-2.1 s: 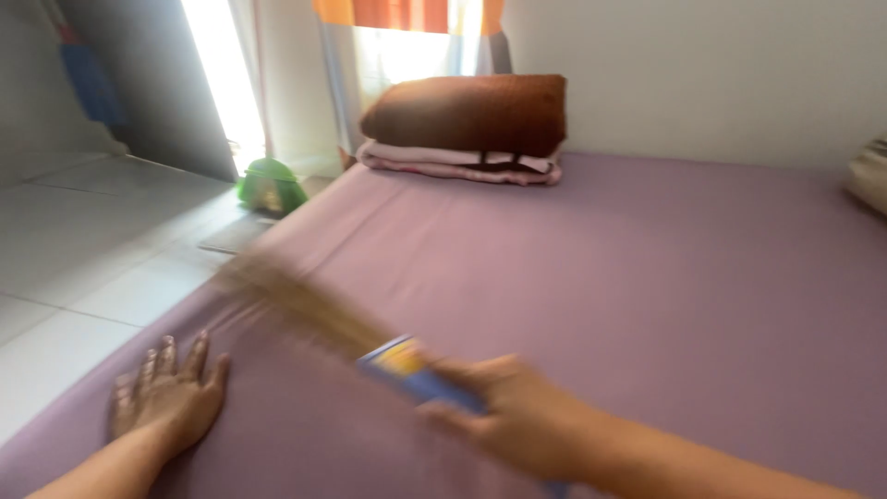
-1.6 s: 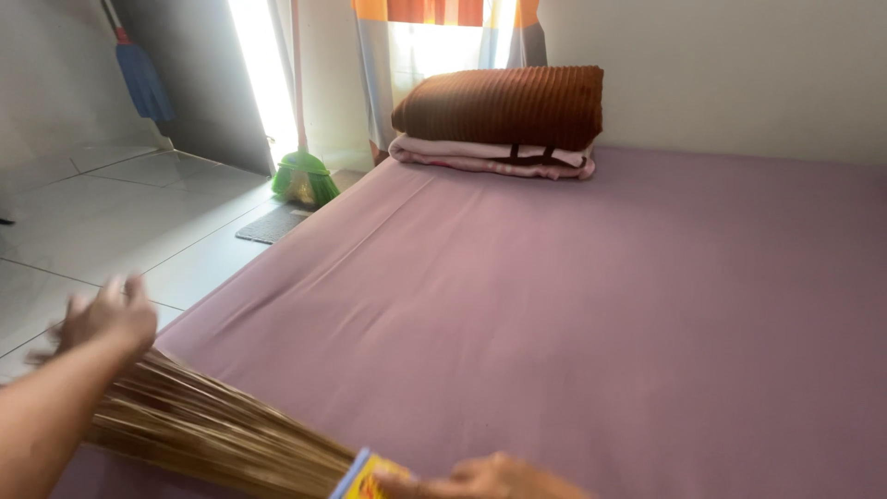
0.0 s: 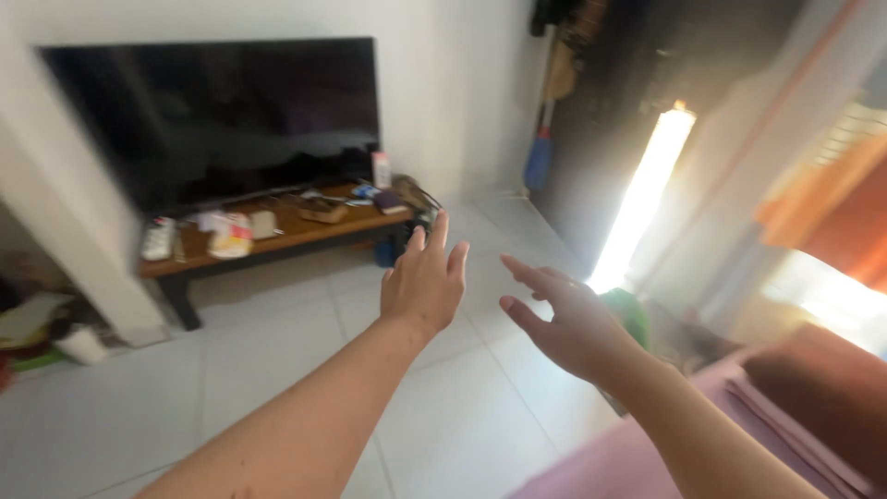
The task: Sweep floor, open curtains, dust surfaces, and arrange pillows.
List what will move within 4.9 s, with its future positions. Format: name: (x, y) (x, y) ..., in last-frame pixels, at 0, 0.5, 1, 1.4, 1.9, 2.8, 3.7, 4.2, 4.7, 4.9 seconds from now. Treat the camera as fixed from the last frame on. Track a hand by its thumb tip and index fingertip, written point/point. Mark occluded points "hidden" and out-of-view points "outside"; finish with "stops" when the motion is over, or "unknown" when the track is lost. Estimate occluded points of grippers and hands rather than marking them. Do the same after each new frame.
yellow and orange tissue pack: (230, 234) (230, 234) (230, 234) (230, 234) (246, 240) (15, 252) outside hidden hidden hidden
white tissue sheet: hidden hidden hidden hidden hidden (2, 230) outside hidden hidden hidden
left hand: (463, 248)/(442, 213) (236, 188)/(212, 169) (204, 151)/(181, 145) (174, 176)/(153, 173) (162, 186)/(139, 187) outside/(4, 240) outside unknown
right hand: (502, 303)/(506, 252) (268, 205)/(275, 181) (220, 167)/(215, 155) (218, 211)/(216, 204) (239, 257)/(244, 257) (52, 278)/(23, 296) outside unknown

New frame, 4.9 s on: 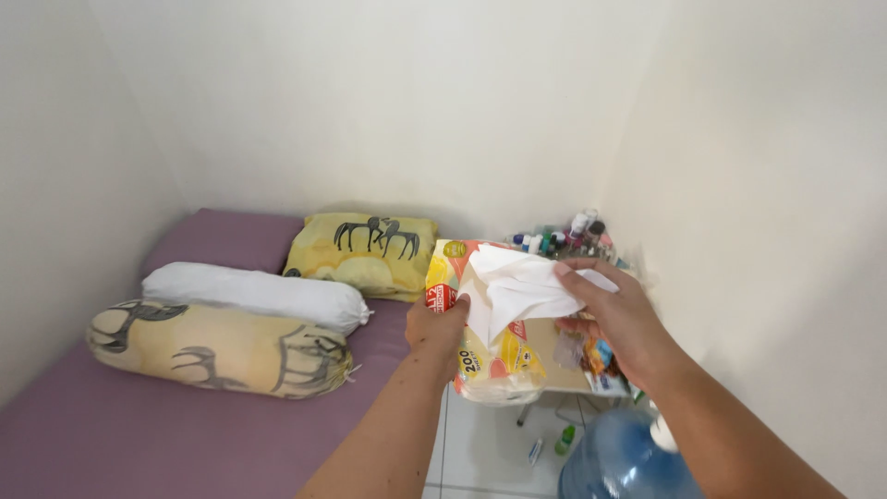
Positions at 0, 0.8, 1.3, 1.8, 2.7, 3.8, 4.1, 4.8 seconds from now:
yellow and orange tissue pack: (488, 330) (464, 209) (481, 277) (481, 317) (494, 326) stops
white tissue sheet: (527, 284) (478, 188) (496, 262) (497, 303) (556, 331) (538, 307) (543, 312) (545, 357)
left hand: (465, 298)/(447, 298) (461, 203)/(451, 206) (480, 271)/(473, 271) (481, 306)/(475, 304) (490, 310)/(486, 312) (495, 319)/(490, 320) stops
right hand: (561, 269)/(553, 274) (469, 196)/(482, 203) (503, 255)/(502, 268) (506, 292)/(501, 293) (558, 324)/(562, 324) (522, 313)/(528, 300) (528, 314)/(534, 305) (538, 362)/(545, 349)

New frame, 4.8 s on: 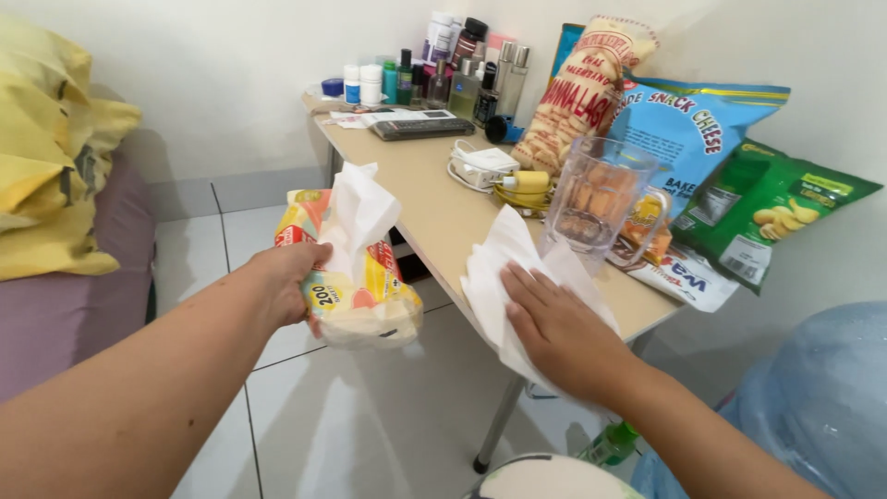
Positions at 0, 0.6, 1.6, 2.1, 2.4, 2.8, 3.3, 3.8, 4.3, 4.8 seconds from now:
yellow and orange tissue pack: (349, 273) (353, 274) (337, 350) (343, 385) stops
white tissue sheet: (524, 288) (604, 325) (453, 220) (491, 252) (546, 318) (609, 310) (531, 251) (489, 239) (564, 294) (567, 305)
clear plastic mug: (599, 201) (599, 201) (599, 201) (599, 201) (613, 198) (592, 160) (543, 138) (552, 144) (575, 158) (587, 175)
left hand: (330, 246)/(326, 258) (330, 247)/(330, 256) (326, 312)/(293, 333) (499, 155)/(440, 122) (639, 254)/(557, 158) (604, 192)/(553, 128) (556, 168)/(502, 87) (572, 171)/(519, 93) (584, 189)/(537, 112) (596, 206)/(550, 134)
right hand: (515, 311)/(508, 270) (588, 334)/(590, 298) (439, 239)/(439, 214) (454, 260)/(451, 233) (522, 333)/(502, 302) (602, 338)/(593, 290) (521, 257)/(526, 229) (453, 275)/(442, 249) (561, 305)/(553, 265) (522, 325)/(518, 281)

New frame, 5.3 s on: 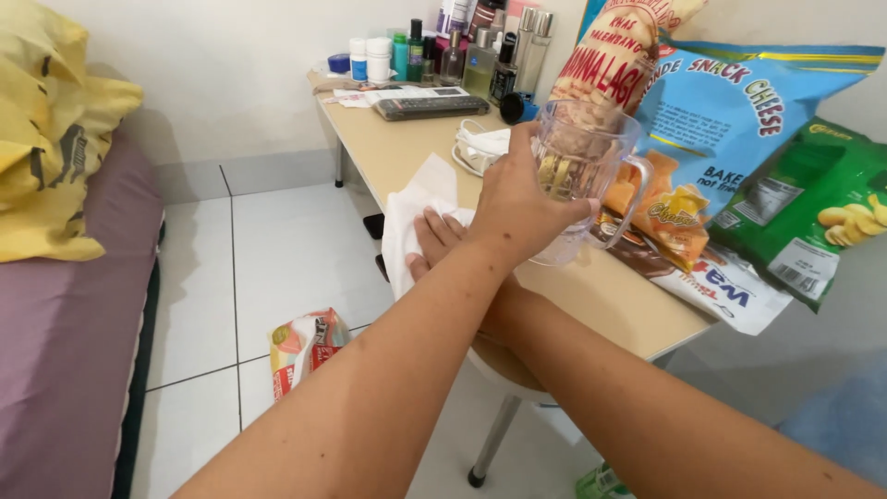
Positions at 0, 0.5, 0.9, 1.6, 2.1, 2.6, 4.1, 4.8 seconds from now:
white tissue sheet: (423, 219) (403, 203) (426, 226) (406, 146) (418, 148) (446, 122) (360, 105) (455, 120)
left hand: (593, 207)/(539, 125) (568, 152)/(471, 89) (330, 205)/(301, 183) (399, 141)/(401, 155) (387, 162)/(397, 133) (389, 151)/(402, 115) (332, 127)/(338, 119) (348, 125)/(345, 111)
right hand: (417, 270)/(415, 234) (403, 257)/(412, 216) (398, 247)/(412, 210) (364, 184)/(377, 156) (395, 175)/(407, 146) (424, 144)/(450, 122) (337, 134)/(334, 110) (432, 132)/(471, 121)

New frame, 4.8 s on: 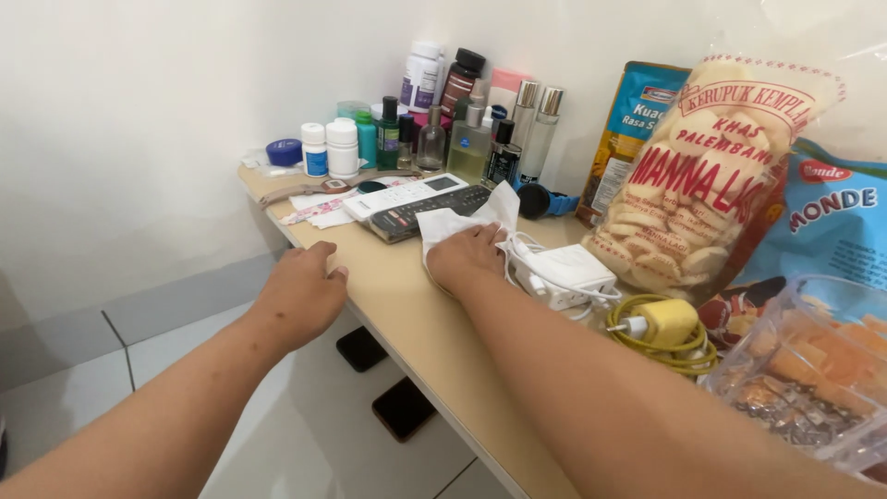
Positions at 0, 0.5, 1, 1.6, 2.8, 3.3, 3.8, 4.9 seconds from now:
white tissue sheet: (468, 226) (457, 257) (500, 310) (547, 277) (600, 317) (538, 322) (412, 349) (421, 345)
white charger with cable: (568, 274) (590, 272) (536, 235) (528, 223) (505, 229) stops
yellow charger with cable: (663, 328) (663, 328) (663, 328) (663, 328) (581, 228) (575, 254) (626, 289) (620, 297)
left hand: (343, 268)/(330, 243) (615, 315)/(572, 229) (537, 262)/(503, 224) (529, 244)/(503, 210) (584, 255)/(551, 216) (576, 246)/(544, 211) (631, 309)/(594, 240) (357, 240)/(345, 240)
right hand: (445, 246)/(486, 223) (424, 348)/(431, 293) (482, 338)/(512, 294) (507, 270)/(534, 250) (560, 312)/(618, 299) (443, 309)/(479, 257) (435, 404)/(442, 329) (420, 383)/(394, 337)

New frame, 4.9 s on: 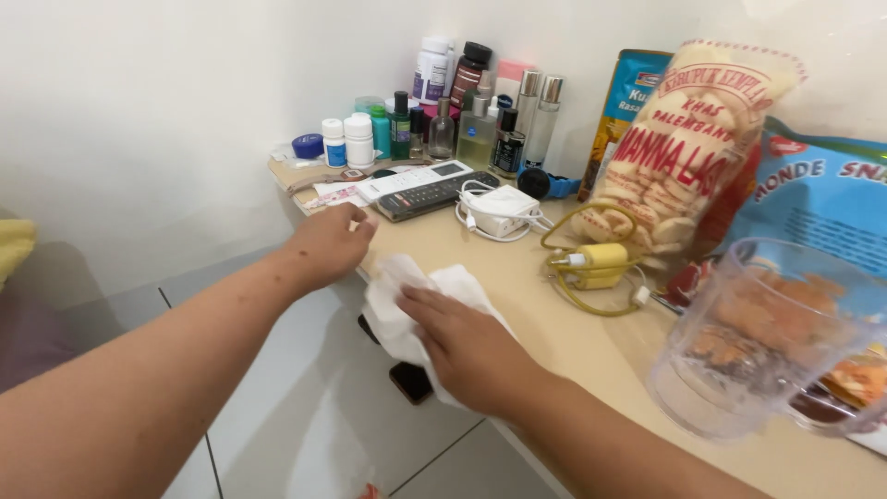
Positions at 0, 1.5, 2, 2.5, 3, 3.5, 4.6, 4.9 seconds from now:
white tissue sheet: (423, 305) (444, 246) (369, 274) (507, 273) (485, 266) (494, 246) (463, 247) (548, 301)
left hand: (372, 221)/(363, 222) (330, 257)/(325, 254) (308, 251)/(303, 251) (369, 215)/(372, 215) (415, 225)/(421, 224) (451, 209)/(451, 220) (427, 226)/(435, 241) (458, 243)/(453, 255)
right hand: (421, 334)/(401, 299) (425, 260)/(435, 246) (385, 285)/(359, 278) (494, 225)/(446, 242) (482, 227)/(460, 204) (484, 213)/(472, 200) (438, 250)/(442, 247) (541, 324)/(532, 299)

